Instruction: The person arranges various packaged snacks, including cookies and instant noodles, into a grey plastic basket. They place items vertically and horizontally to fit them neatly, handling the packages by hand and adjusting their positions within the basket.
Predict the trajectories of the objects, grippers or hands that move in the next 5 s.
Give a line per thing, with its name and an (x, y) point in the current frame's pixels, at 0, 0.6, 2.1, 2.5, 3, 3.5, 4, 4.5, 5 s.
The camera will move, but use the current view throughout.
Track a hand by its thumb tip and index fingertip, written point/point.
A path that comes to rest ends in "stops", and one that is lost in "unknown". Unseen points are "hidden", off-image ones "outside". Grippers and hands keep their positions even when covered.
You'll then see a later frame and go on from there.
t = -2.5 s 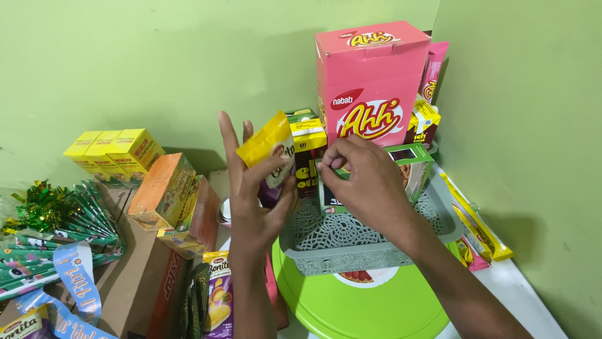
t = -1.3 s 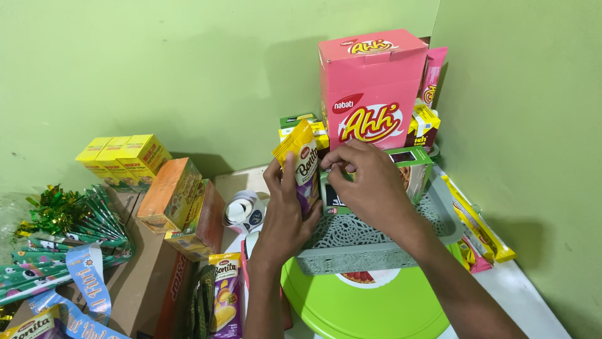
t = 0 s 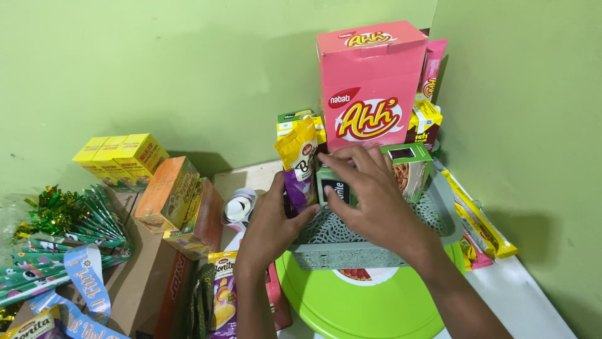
yellow and purple Bonita snack packet: (299, 168) (299, 166) (300, 161) (298, 150) (301, 153) (300, 158) (299, 161) (299, 169) (300, 172)
left hand: (319, 210)/(298, 179) (317, 208)/(304, 181) (310, 175)/(293, 162) (312, 152)/(286, 137) (315, 156)/(293, 148) (293, 163)/(296, 161) (307, 183)/(299, 171) (311, 218)/(300, 183) (324, 214)/(306, 187)
right hand: (329, 189)/(315, 160) (316, 201)/(315, 155) (336, 180)/(335, 156) (339, 181)/(336, 157) (339, 182)/(336, 156) (342, 187)/(338, 157) (356, 202)/(365, 160) (361, 203)/(367, 162) (375, 200)/(379, 168)

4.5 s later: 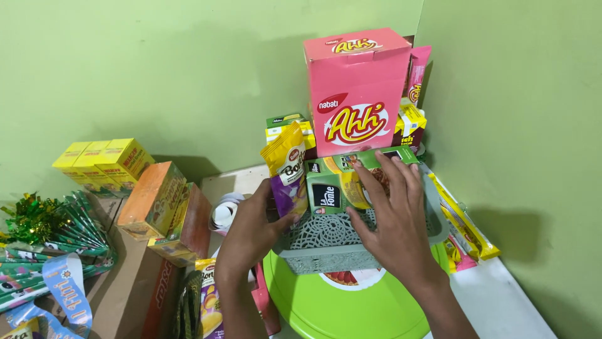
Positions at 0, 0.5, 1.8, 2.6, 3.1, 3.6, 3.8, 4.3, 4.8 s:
yellow and purple Bonita snack packet: hidden hidden hidden hidden outside outside outside outside (326, 227)
left hand: (300, 222)/(289, 187) (312, 219)/(294, 192) (380, 237)/(380, 236) (264, 306)/(264, 289) outside outside outside outside (370, 233)/(337, 193)
right hand: (349, 207)/(355, 165) (363, 204)/(366, 172) (391, 221)/(396, 230) (313, 268)/(306, 254) outside/(131, 332) (166, 323)/(162, 321) (165, 329)/(159, 323) outside/(139, 313) (359, 250)/(381, 185)

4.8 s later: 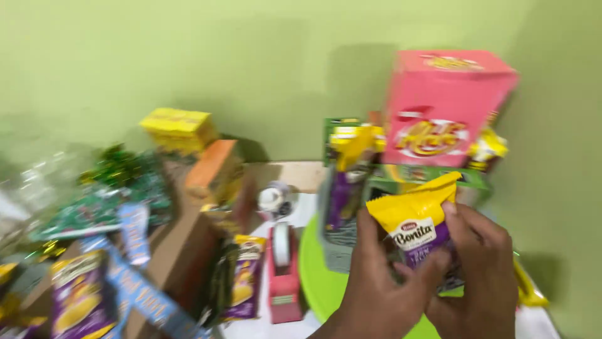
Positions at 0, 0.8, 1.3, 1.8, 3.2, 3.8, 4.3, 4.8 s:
yellow and purple Bonita snack packet: (421, 235) (454, 215) (466, 211) (488, 212) (496, 190) (295, 253) (212, 252) (220, 251)
left hand: (443, 253)/(409, 208) (445, 214)/(423, 192) (434, 202)/(419, 176) (432, 206)/(404, 199) (454, 227)/(431, 172) (292, 293)/(264, 238) (227, 282)/(233, 257) (275, 314)/(242, 246)
right hand: (413, 268)/(454, 210) (425, 273)/(457, 216) (451, 279)/(468, 222) (462, 269)/(501, 197) (518, 236)/(519, 205) (488, 326)/(476, 333) (295, 307)/(296, 279) (275, 308)/(272, 300)

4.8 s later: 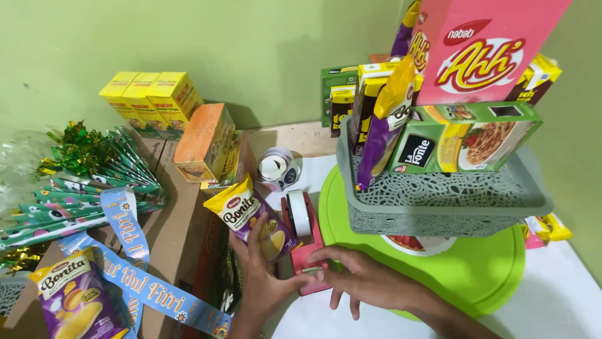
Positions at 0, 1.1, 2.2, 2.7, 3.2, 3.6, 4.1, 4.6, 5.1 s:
yellow and purple Bonita snack packet: (251, 220) (252, 219) (256, 228) (598, 118) (580, 123) outside outside outside (586, 138)
left hand: (316, 279)/(263, 214) (318, 281)/(263, 211) (285, 266)/(272, 225) (574, 163)/outside (578, 144)/outside outside outside outside (599, 150)/(585, 141)
right hand: (317, 274)/(307, 265) (332, 297)/(310, 284) (418, 287)/(399, 264) outside outside (591, 187)/outside outside outside (591, 131)/(592, 114)

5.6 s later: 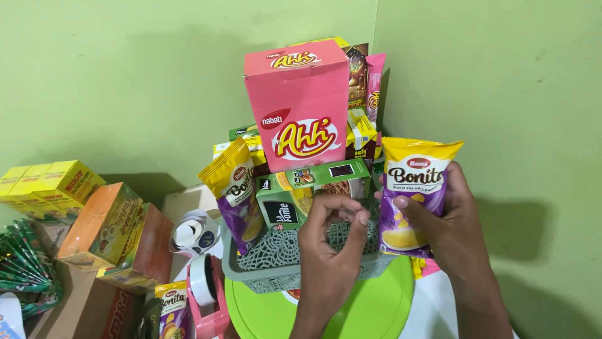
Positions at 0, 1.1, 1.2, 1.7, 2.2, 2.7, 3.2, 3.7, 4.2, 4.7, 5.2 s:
yellow and purple Bonita snack packet: (414, 196) (415, 197) (417, 196) (418, 197) (416, 196) (411, 204) (421, 207) (426, 222) (410, 203) (397, 213) (392, 215)
left hand: (363, 214)/(358, 208) (367, 216)/(362, 212) (368, 216)/(363, 213) (372, 221)/(365, 218) (368, 215)/(353, 208) (365, 213)/(347, 205) (396, 256)/(323, 212) (400, 268)/(363, 215) (391, 262)/(337, 191) (354, 220)/(338, 210) (357, 219)/(339, 211)
right hand: (395, 200)/(410, 169) (393, 201)/(419, 174) (395, 200)/(424, 176) (400, 200)/(421, 176) (430, 202)/(427, 167) (387, 213)/(413, 180) (424, 194)/(414, 175) (449, 182)/(434, 177) (394, 209)/(400, 183) (381, 223)/(393, 187) (375, 229)/(391, 190)

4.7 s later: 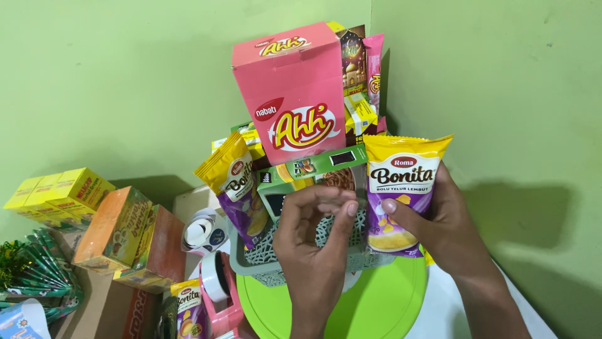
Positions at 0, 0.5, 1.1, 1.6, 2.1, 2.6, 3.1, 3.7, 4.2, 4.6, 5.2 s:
yellow and purple Bonita snack packet: (402, 194) (396, 197) (395, 200) (398, 202) (396, 207) (398, 204) (409, 200) (453, 154) (417, 156) (400, 139) (392, 148)
left hand: (354, 203)/(336, 194) (357, 202)/(338, 195) (356, 202)/(337, 197) (364, 203)/(318, 175) (364, 204)/(354, 194) (372, 210)/(355, 188) (363, 207)/(358, 200) (364, 201)/(361, 184) (391, 176)/(362, 141) (361, 127)/(361, 121) (352, 127)/(351, 125)
right hand: (385, 205)/(396, 168) (379, 212)/(394, 170) (379, 217)/(392, 176) (384, 219)/(394, 178) (386, 221)/(392, 175) (389, 216)/(395, 178) (398, 216)/(406, 173) (432, 181)/(468, 136) (405, 171)/(422, 134) (393, 154)/(416, 116) (387, 189)/(399, 146)

